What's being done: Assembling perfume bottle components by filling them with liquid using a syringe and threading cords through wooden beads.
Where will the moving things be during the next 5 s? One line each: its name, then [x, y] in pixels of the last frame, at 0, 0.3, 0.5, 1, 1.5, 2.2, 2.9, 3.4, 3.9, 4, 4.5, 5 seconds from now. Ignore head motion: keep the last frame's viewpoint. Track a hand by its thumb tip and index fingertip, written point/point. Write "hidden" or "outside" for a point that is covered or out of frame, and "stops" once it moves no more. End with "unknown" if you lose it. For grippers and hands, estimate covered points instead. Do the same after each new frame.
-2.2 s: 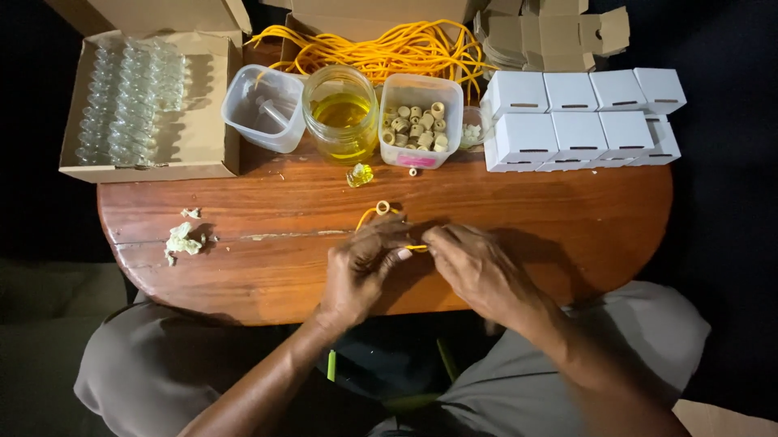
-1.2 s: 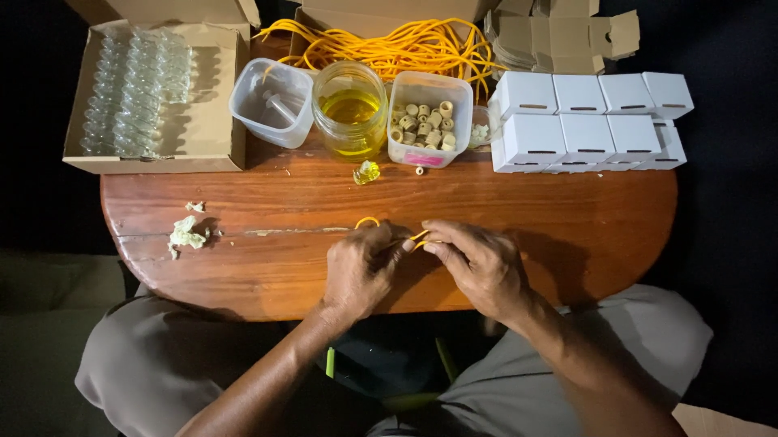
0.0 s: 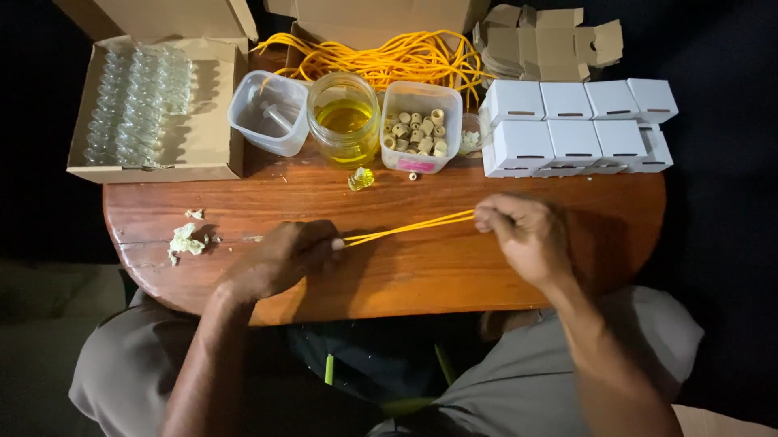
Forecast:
yellow cord: [407, 228] [385, 237] [406, 249] [347, 231] [342, 232] stops
small wooden bead: [412, 176] [412, 176] [412, 176] [412, 176] [412, 176] [419, 186] [416, 219] [415, 223] stops
left hand: [339, 243]/[339, 251] [319, 239]/[315, 238] [381, 270]/[383, 223] [411, 244]/[413, 241] [402, 243]/[405, 237] [404, 230]/[402, 231] [404, 231]/[406, 228] [403, 238]/[405, 228] [403, 243]/[404, 232] [403, 243]/[404, 232] [408, 244]/[410, 234] [408, 238]/[408, 223]
right hand: [484, 209]/[474, 224] [445, 232]/[438, 241] [422, 239]/[423, 256] [420, 228]/[422, 250] [429, 202]/[417, 198] [421, 192]/[415, 180] [421, 217]/[414, 210] [420, 219]/[414, 213] [418, 223]/[412, 216] stops

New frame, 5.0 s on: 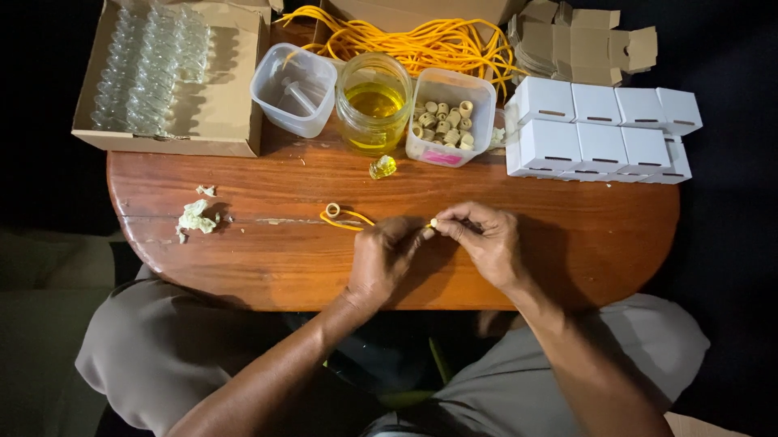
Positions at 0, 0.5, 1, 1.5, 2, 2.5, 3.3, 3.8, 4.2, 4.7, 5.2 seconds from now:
yellow cord: [359, 220] [449, 234] [502, 238] [446, 235] [457, 242] [457, 243] [450, 253] [428, 241] [435, 245] [432, 248] [454, 262]
wooden bottle cap: [333, 210] [348, 213] [376, 222] [402, 230] [426, 238] [428, 236] [426, 241] [424, 241] [429, 247] [422, 247] [421, 257]
small wooden bead: [434, 223] [434, 228] [434, 232] [434, 238] [443, 238] [446, 237] hidden hidden hidden hidden hidden
left hand: [428, 234]/[429, 218] [440, 240]/[438, 231] [430, 245]/[438, 228] [439, 246]/[435, 232] [444, 245]/[435, 227] [445, 246]/[433, 236] [433, 244]/[428, 240] [437, 247]/[431, 242] [438, 253]/[432, 248] [441, 255]/[442, 239] [440, 264]/[440, 262]
right hand: [437, 223]/[435, 217] [465, 221]/[463, 225] [618, 195]/[607, 209] [446, 244]/[440, 223] [447, 241]/[439, 230] [450, 239]/[439, 231] [442, 250]/[431, 240] [448, 248]/[437, 242] [447, 251]/[439, 251] [444, 254]/[447, 261] [448, 259]/[457, 267]

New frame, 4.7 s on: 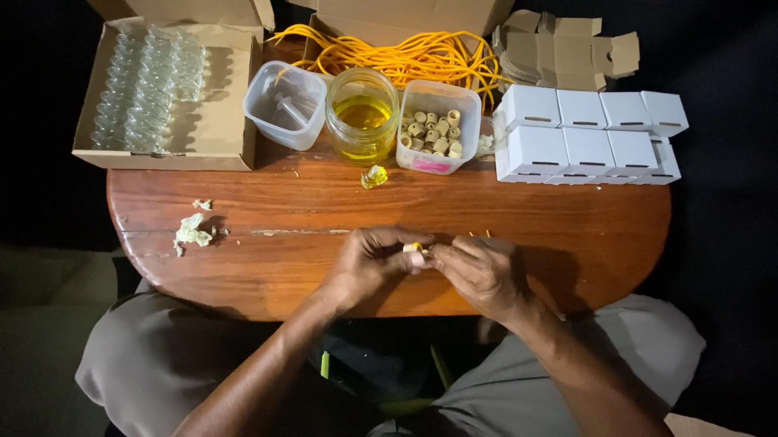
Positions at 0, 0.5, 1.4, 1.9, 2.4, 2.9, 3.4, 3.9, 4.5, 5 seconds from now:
yellow cord: [419, 248] [443, 262] [443, 246] [439, 240] [455, 229] [476, 225] [463, 231] [505, 209] stops
wooden bottle cap: [412, 248] [412, 258] [421, 244] [415, 238] [432, 227] [444, 216] [437, 224] [432, 230] [435, 238] [436, 238]
small wooden bead: hidden hidden hidden [426, 237] [445, 226] [458, 214] [448, 223] hidden hidden hidden
small glass bottle of yellow perfume: [374, 177] [374, 177] [374, 177] [374, 177] [374, 177] [367, 173] [413, 232] [415, 236] [417, 241] [419, 241]
left hand: [429, 255]/[430, 239] [429, 264]/[430, 262] [412, 246]/[414, 211] unknown
right hand: [432, 254]/[435, 260] [435, 258]/[444, 265] [416, 251]/[412, 235] [413, 243]/[408, 226] [432, 232]/[426, 212] [442, 222]/[438, 206] [444, 226]/[430, 209] [438, 229]/[424, 218] [440, 244]/[426, 231] [433, 244]/[435, 232]

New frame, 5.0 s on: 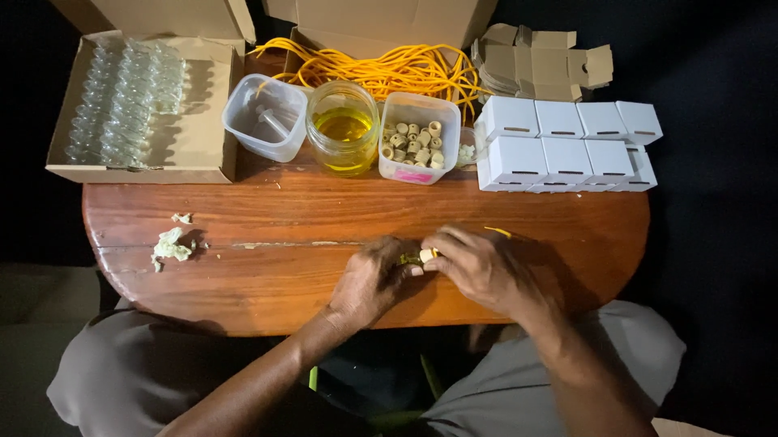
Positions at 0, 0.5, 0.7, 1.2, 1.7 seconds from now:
yellow cord: [496, 231] [486, 232] [444, 255] [435, 252] hidden

